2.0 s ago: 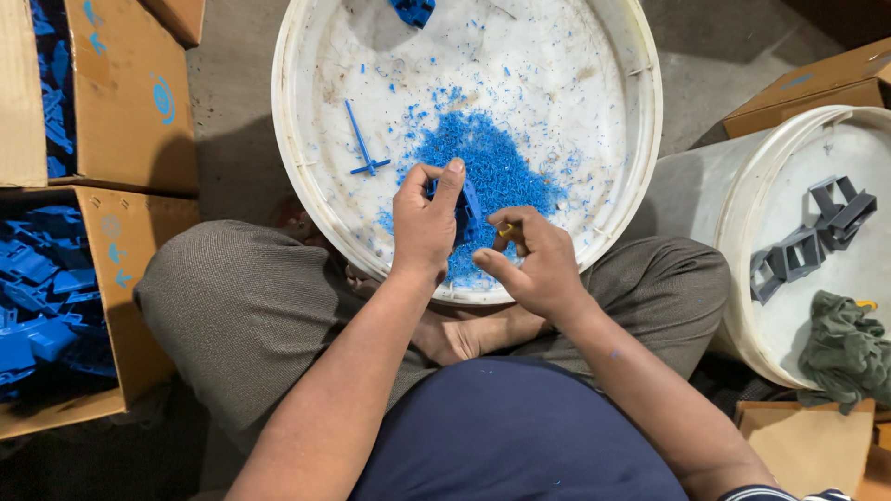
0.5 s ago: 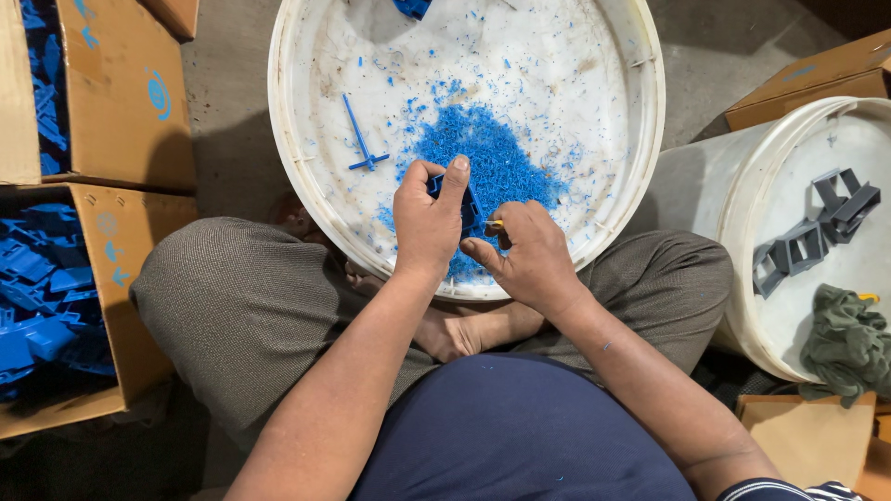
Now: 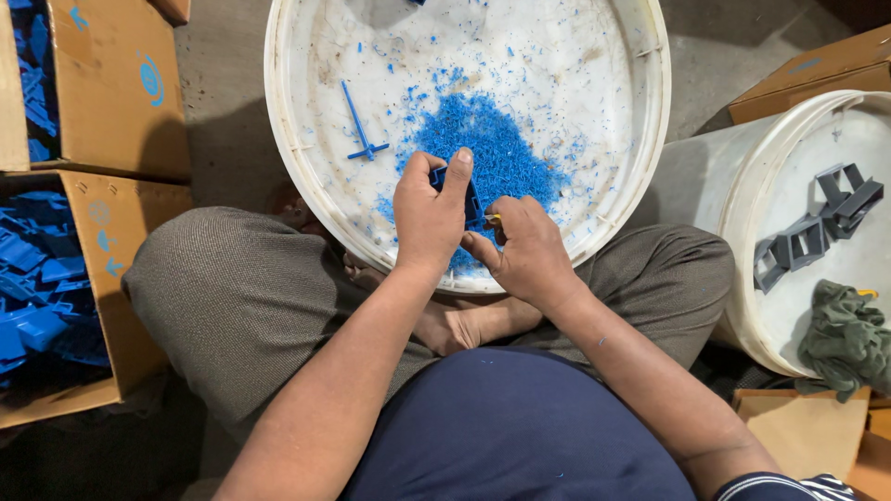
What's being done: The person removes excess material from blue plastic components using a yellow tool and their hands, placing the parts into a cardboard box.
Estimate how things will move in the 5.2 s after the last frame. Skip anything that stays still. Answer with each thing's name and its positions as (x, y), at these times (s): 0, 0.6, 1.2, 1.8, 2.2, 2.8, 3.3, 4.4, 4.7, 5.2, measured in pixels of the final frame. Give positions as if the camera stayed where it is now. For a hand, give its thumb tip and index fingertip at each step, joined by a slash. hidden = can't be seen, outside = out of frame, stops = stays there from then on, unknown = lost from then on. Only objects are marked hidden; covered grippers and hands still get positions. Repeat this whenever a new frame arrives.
blue plastic housing: (466, 202) (463, 207) (463, 203) (465, 203) (466, 205) (470, 218) (476, 216) (476, 228) (459, 233) (462, 234)
yellow utility knife: (494, 218) (495, 219) (494, 217) (494, 218) (491, 221) (495, 229) (500, 240) (510, 230) (489, 233) (490, 235)
left hand: (468, 155)/(452, 180) (459, 156)/(453, 186) (462, 155)/(452, 184) (462, 154)/(452, 182) (466, 156)/(452, 182) (480, 166)/(459, 193) (482, 165)/(469, 189) (474, 175)/(475, 179) (474, 186)/(466, 184) (474, 188)/(462, 187)
right hand: (461, 241)/(493, 225) (455, 250)/(494, 224) (457, 247)/(493, 225) (457, 245)/(492, 224) (458, 243)/(493, 228) (457, 256)/(499, 231) (457, 260)/(506, 245) (479, 267)/(500, 224) (447, 277)/(488, 234) (449, 275)/(490, 242)

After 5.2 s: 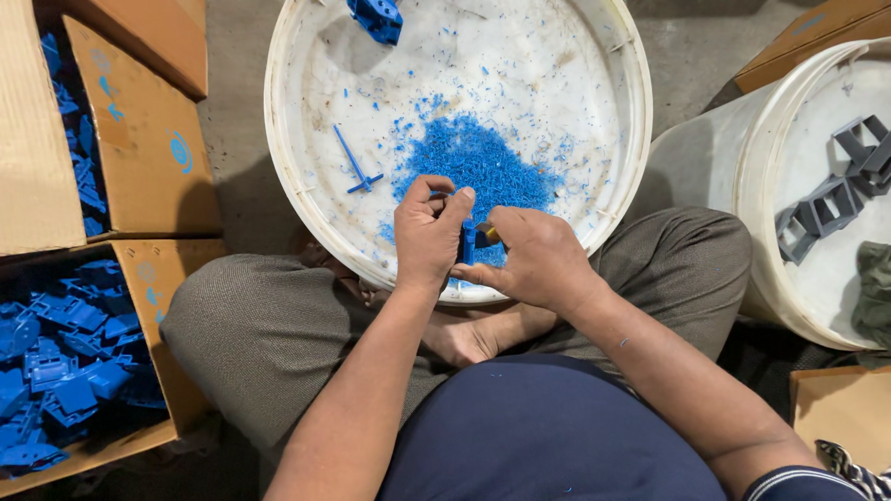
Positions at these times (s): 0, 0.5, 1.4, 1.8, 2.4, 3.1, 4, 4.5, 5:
blue plastic housing: (465, 237) (467, 239) (463, 237) (463, 234) (462, 233) (461, 223) (464, 225) (465, 221) (465, 196)
yellow utility knife: (489, 232) (489, 235) (484, 236) (485, 254) (485, 254) (494, 213) (486, 218) (488, 231) (490, 217)
left hand: (468, 192)/(458, 193) (469, 190)/(456, 194) (468, 192)/(454, 194) (467, 189)/(452, 194) (463, 187)/(448, 195) (445, 181)/(452, 205) (451, 178)/(452, 215) (452, 178)/(454, 212) (460, 200)/(455, 201)
right hand: (456, 276)/(491, 239) (457, 273)/(489, 242) (452, 270)/(487, 247) (450, 268)/(494, 261) (450, 267)/(495, 262) (461, 250)/(494, 217) (453, 260)/(492, 224) (461, 248)/(492, 250) (459, 239)/(495, 233)

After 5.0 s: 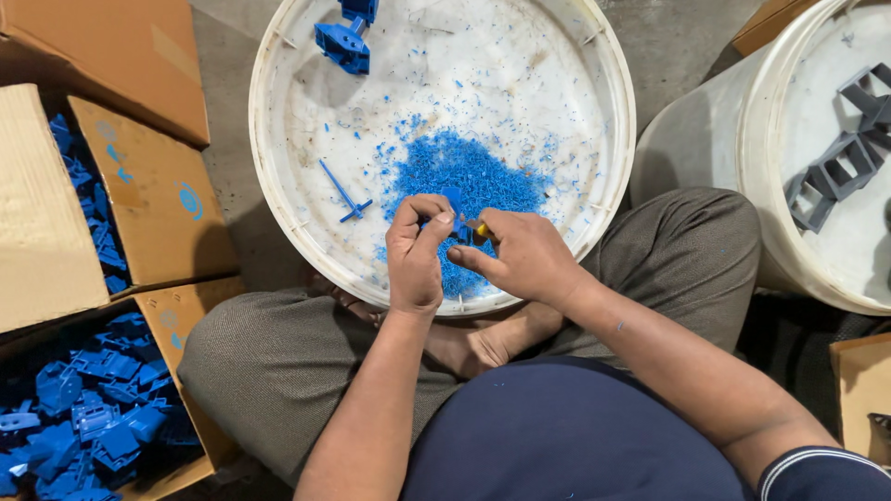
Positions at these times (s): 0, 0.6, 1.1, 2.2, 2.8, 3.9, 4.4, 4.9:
blue plastic housing: (451, 213) (443, 207) (452, 246) (450, 249) (451, 241) (448, 239) (446, 227) (447, 227)
yellow utility knife: (480, 230) (480, 240) (485, 237) (475, 251) (478, 252) (481, 262) (481, 245) (489, 239)
left hand: (447, 218)/(442, 219) (451, 218)/(441, 219) (442, 204)/(448, 226) (441, 198)/(446, 227) (441, 196)/(447, 225) (425, 196)/(436, 223) (406, 200)/(423, 208) (412, 194)/(425, 210)
right hand: (451, 257)/(489, 244) (454, 251)/(490, 255) (452, 286)/(482, 237) (453, 280)/(485, 255) (446, 287)/(488, 255) (448, 280)/(493, 264) (451, 257)/(486, 260) (488, 221)/(487, 229)

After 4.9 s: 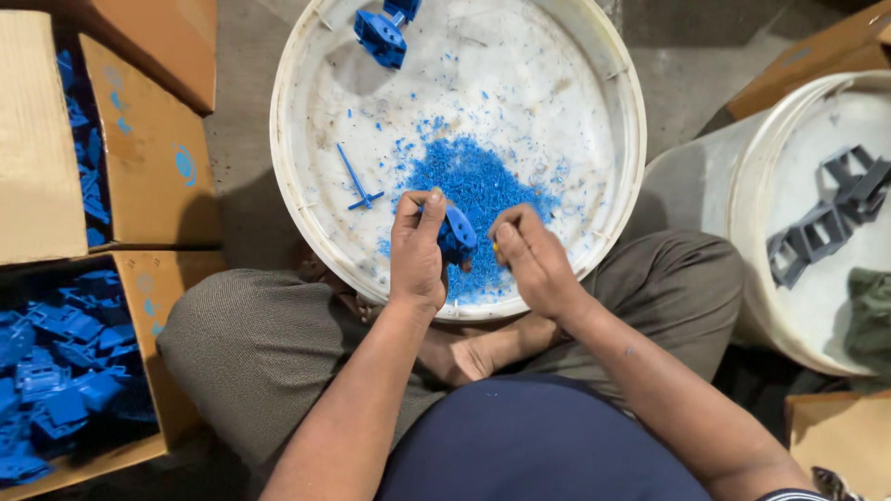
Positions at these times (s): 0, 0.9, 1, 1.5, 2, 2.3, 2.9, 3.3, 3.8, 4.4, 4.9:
blue plastic housing: (457, 232) (459, 250) (461, 249) (464, 249) (464, 249) (468, 256) (469, 253) (465, 245) (450, 239) (505, 232) (479, 228)
yellow utility knife: (497, 249) (498, 266) (503, 256) (489, 255) (485, 287) (501, 252) (492, 264) (494, 272) (501, 257) (524, 233) (530, 273)
left hand: (428, 196)/(438, 214) (441, 202)/(444, 225) (444, 202)/(448, 224) (452, 202)/(453, 228) (455, 203)/(454, 224) (461, 210)/(459, 221) (440, 198)/(455, 229) (428, 198)/(449, 215) (401, 213)/(432, 213) (541, 226)/(502, 206) (454, 211)/(473, 222)
right hand: (499, 231)/(495, 240) (476, 285)/(489, 266) (470, 288)/(491, 256) (455, 287)/(486, 256) (460, 299)/(496, 291) (468, 288)/(499, 258) (464, 284)/(502, 269) (466, 287)/(510, 286) (466, 291)/(487, 252) (509, 245)/(507, 238) (517, 243)/(498, 239)

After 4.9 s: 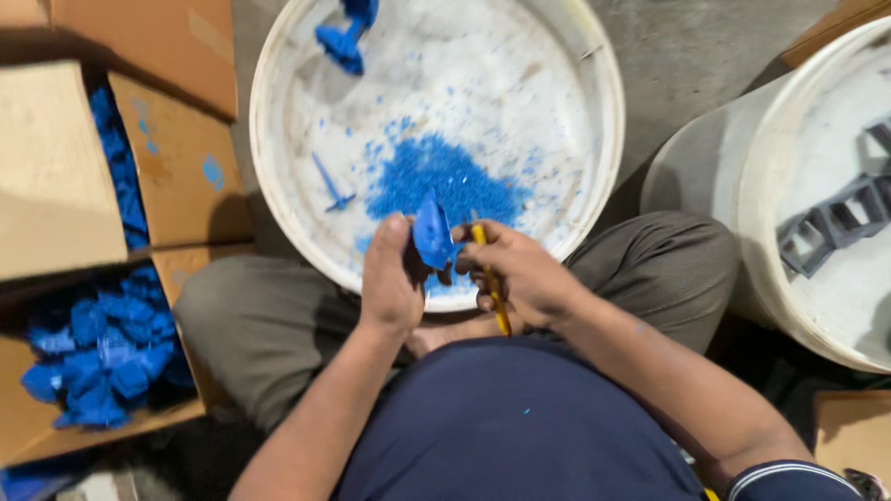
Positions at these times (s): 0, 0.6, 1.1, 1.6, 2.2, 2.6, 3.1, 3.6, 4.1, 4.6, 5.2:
blue plastic housing: (433, 234) (350, 250) (362, 249) (358, 250) (357, 248) (363, 231) (364, 238) (365, 240) (372, 233) (373, 233) (367, 239)
yellow utility knife: (490, 276) (419, 270) (401, 265) (422, 269) (412, 268) (415, 239) (412, 256) (402, 264) (405, 255) (399, 248) (443, 240)
left hand: (397, 222)/(427, 228) (325, 226)/(324, 236) (339, 226)/(338, 237) (336, 227)/(334, 238) (336, 226)/(335, 230) (350, 222)/(344, 205) (351, 212)/(345, 223) stops
right hand: (473, 247)/(461, 241) (443, 289)/(417, 254) (419, 282)/(396, 252) (429, 287)/(407, 256) (420, 284)/(395, 254) (425, 265)/(410, 229) (428, 272)/(412, 244) (420, 280)/(406, 258) (418, 272)/(401, 249) (418, 268)/(404, 245) (435, 257)/(434, 232)

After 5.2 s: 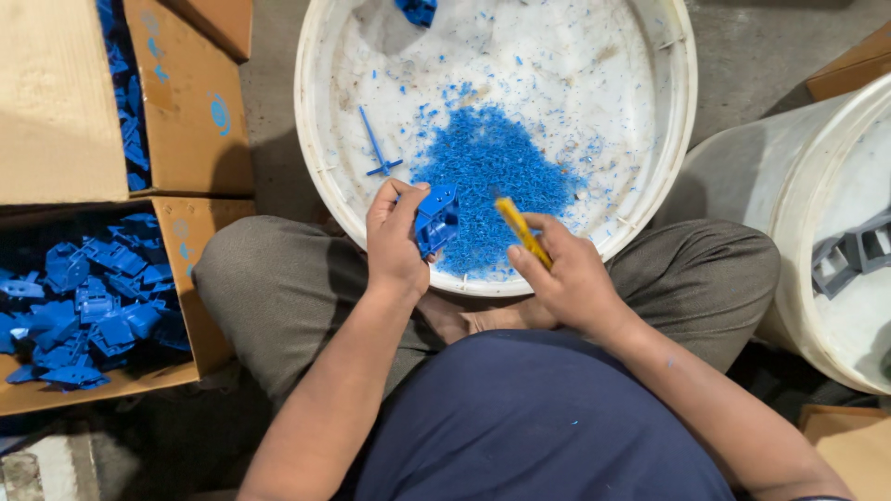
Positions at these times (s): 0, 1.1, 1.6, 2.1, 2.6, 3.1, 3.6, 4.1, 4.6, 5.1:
blue plastic housing: (436, 218) (466, 224) (478, 237) (479, 236) (477, 219) (479, 224) (474, 213) (477, 221) stops
yellow utility knife: (522, 231) (525, 239) (495, 254) (496, 253) (499, 238) (501, 237) (537, 211) (511, 237) stops
left hand: (422, 186)/(417, 201) (487, 273)/(481, 210) (490, 280)/(497, 230) (499, 275)/(499, 227) (515, 256)/(495, 212) (521, 252)/(494, 205) (515, 248)/(489, 196) (508, 259)/(498, 206) (509, 260)/(499, 208) (515, 250)/(496, 201)
right hand: (513, 249)/(510, 220) (532, 252)/(521, 224) (510, 266)/(511, 247) (510, 262)/(510, 245) (515, 254)/(510, 229) (516, 252)/(512, 230) (535, 231)/(520, 231) (519, 246)/(523, 233) (520, 247)/(522, 238) (521, 244)/(524, 230)

